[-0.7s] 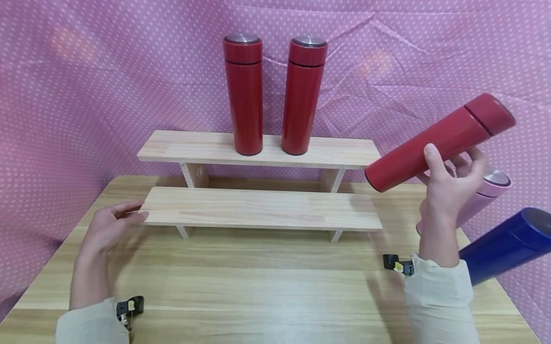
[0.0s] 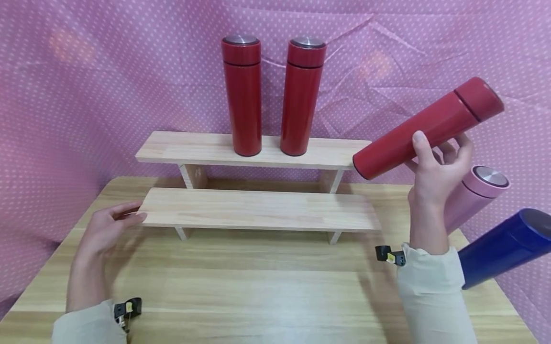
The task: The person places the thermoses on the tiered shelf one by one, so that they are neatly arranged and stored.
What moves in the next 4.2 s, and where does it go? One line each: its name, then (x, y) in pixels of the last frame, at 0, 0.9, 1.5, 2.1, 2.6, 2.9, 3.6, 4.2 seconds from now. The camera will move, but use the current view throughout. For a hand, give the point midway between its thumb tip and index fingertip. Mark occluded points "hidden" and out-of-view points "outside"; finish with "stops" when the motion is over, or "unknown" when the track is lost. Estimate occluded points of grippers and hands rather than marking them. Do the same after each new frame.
red thermos: (428, 130) (408, 114) (391, 107) (371, 104) stops
right hand: (427, 131) (407, 112) (391, 103) (368, 97) (365, 97) (365, 102) (386, 120) (435, 124)

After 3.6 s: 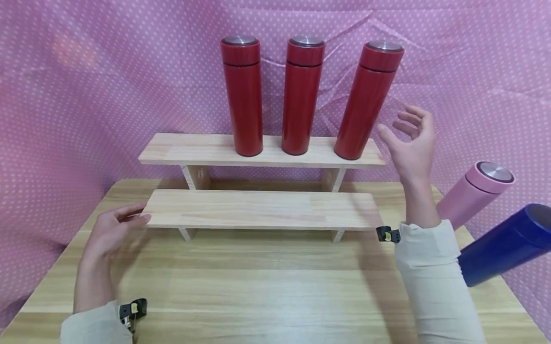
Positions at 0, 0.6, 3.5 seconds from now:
right hand: (387, 117) (436, 119) (520, 232)

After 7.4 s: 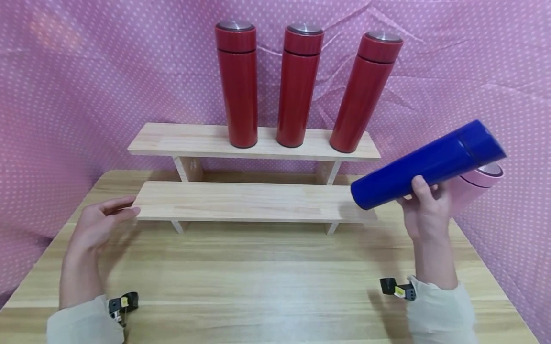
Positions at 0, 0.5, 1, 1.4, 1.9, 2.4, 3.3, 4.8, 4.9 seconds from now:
blue thermos: (428, 166) (390, 158) (373, 159) (359, 158) (341, 153) (326, 149) (279, 146) (259, 157) (260, 157)
right hand: (414, 171) (379, 161) (363, 161) (348, 161) (333, 156) (318, 151) (273, 149) (256, 159) (256, 158)

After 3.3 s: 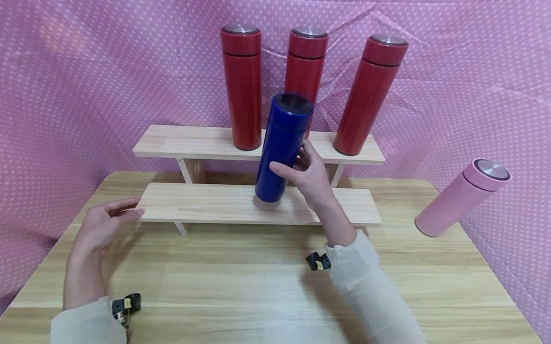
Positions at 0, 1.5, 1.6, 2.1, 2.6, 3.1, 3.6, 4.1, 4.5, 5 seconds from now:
blue thermos: (282, 148) (263, 159) stops
right hand: (276, 151) (259, 161) (259, 160) (261, 162) (278, 166) (315, 164) (362, 161) (407, 165) (433, 166) (475, 180)

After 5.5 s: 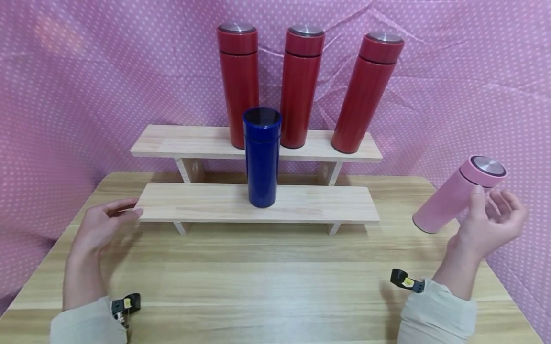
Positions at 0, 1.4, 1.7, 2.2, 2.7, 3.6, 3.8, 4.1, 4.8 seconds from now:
pink thermos: (458, 194) (458, 194) (458, 194) (458, 193) (459, 193) (462, 186) (459, 183) (455, 179) (450, 164)
right hand: (484, 190) (452, 202) (446, 203) (444, 203) (443, 202) (439, 192) (436, 190) (433, 186) (427, 175)

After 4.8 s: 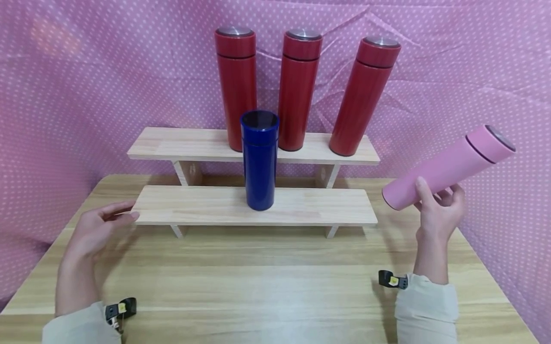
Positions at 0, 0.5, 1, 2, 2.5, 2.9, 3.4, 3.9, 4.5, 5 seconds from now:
pink thermos: (448, 168) (436, 167) (432, 162) (404, 156) (383, 155) (369, 156) (353, 158) (342, 161) (335, 163) (333, 163)
right hand: (424, 178) (414, 177) (408, 173) (384, 169) (366, 167) (354, 167) (340, 170) (331, 173) (325, 175) (323, 174)

